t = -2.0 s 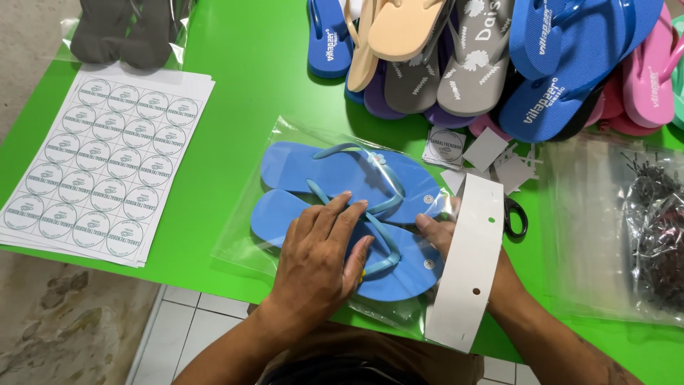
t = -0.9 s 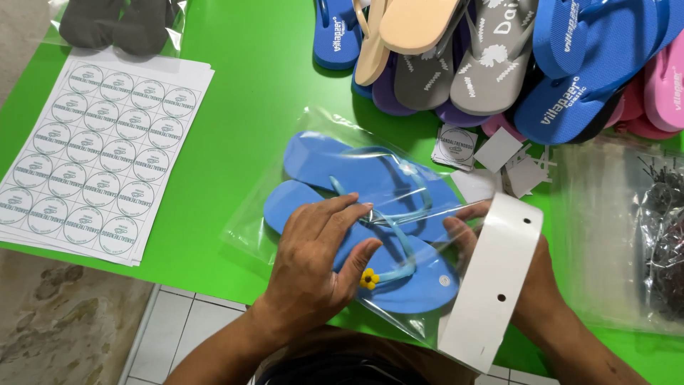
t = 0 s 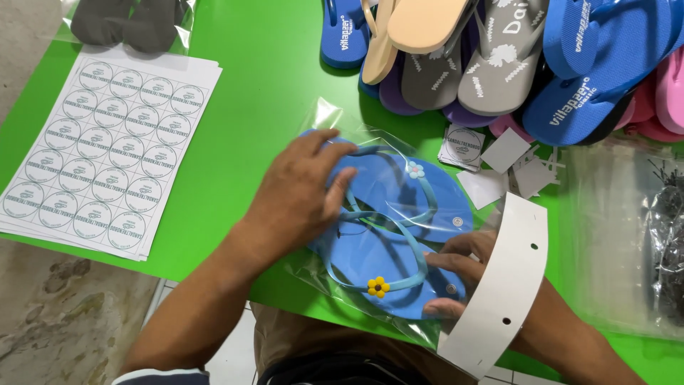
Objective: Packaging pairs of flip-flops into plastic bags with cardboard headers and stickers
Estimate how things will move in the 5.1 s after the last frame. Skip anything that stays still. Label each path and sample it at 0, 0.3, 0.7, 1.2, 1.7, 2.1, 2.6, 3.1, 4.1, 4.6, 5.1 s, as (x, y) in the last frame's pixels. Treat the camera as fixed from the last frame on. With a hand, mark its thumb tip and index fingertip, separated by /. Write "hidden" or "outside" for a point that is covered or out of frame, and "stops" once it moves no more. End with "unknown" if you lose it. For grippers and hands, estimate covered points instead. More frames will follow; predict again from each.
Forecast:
clear plastic bag with white cardboard header: (404, 230) (392, 233) (378, 231) (377, 233) (382, 231) (381, 232) (360, 220) stops
blue flip-flop with yellow flower: (376, 261) (371, 253) (345, 241) (339, 242) (342, 243) (343, 238) (323, 224) stops
left hand: (353, 173)/(355, 149) (278, 122)/(279, 130) (280, 126)/(288, 135) (280, 175)/(277, 138) (287, 185)/(289, 134) (287, 181)/(283, 134) (261, 138)/(246, 105) (363, 128)/(358, 123) (458, 143)/(448, 164) (467, 144)/(453, 168) (470, 141)/(453, 162)
right hand: (431, 311)/(428, 260) (446, 327)/(443, 257) (436, 295)/(442, 261) (423, 303)/(426, 252) (413, 297)/(427, 259) (416, 298)/(425, 255) (518, 260)/(512, 255) (510, 148)/(523, 158) (503, 170)/(497, 163) (496, 173)/(490, 163) (499, 177)/(483, 164)

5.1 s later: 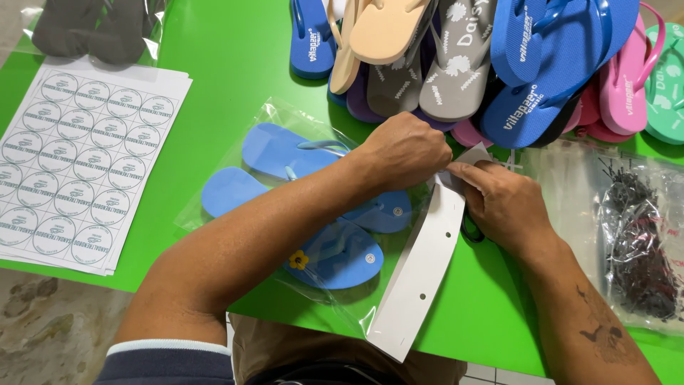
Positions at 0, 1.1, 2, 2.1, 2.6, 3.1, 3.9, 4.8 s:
square white label with round logo: hidden hidden (473, 160) (474, 159) (470, 170) (477, 158) (491, 259) (381, 239)
left hand: (434, 146)/(419, 166) (426, 138)/(419, 152) (469, 148)/(473, 102) (465, 149)/(474, 110) (459, 165)/(481, 112) (444, 355)/(430, 299) (398, 333)/(411, 304) (443, 381)/(451, 361)
right hand: (463, 179)/(448, 167) (463, 177)/(447, 163) (474, 174)/(480, 183) (474, 173)/(484, 185) (482, 170)/(490, 174) (499, 161)/(494, 173) (512, 265)/(500, 277) (392, 246)/(423, 271)

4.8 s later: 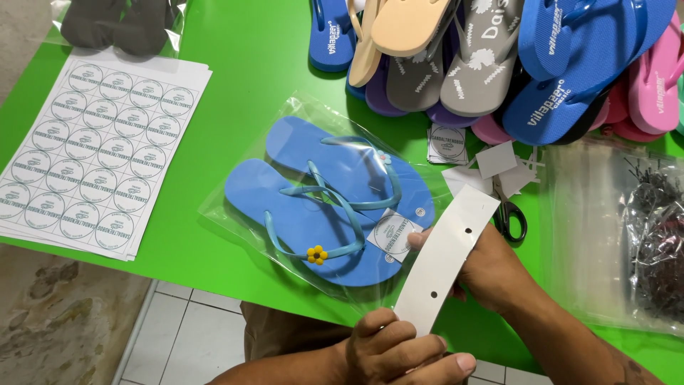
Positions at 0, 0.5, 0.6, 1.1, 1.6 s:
clear plastic bag with white cardboard header: (351, 220) (352, 219) (350, 219) (351, 220) (348, 234)
blue flip-flop with yellow flower: (313, 225) (313, 225) (313, 225) (313, 225) (314, 243)
left hand: (457, 377)/(466, 357) (440, 383)/(450, 361) (412, 374)/(431, 352) (408, 345)/(415, 332) (358, 276)/(345, 227)
right hand: (406, 241)/(438, 266) (449, 242)/(426, 249) (481, 257)/(457, 261) (455, 233)/(473, 257) (462, 233)/(488, 202)

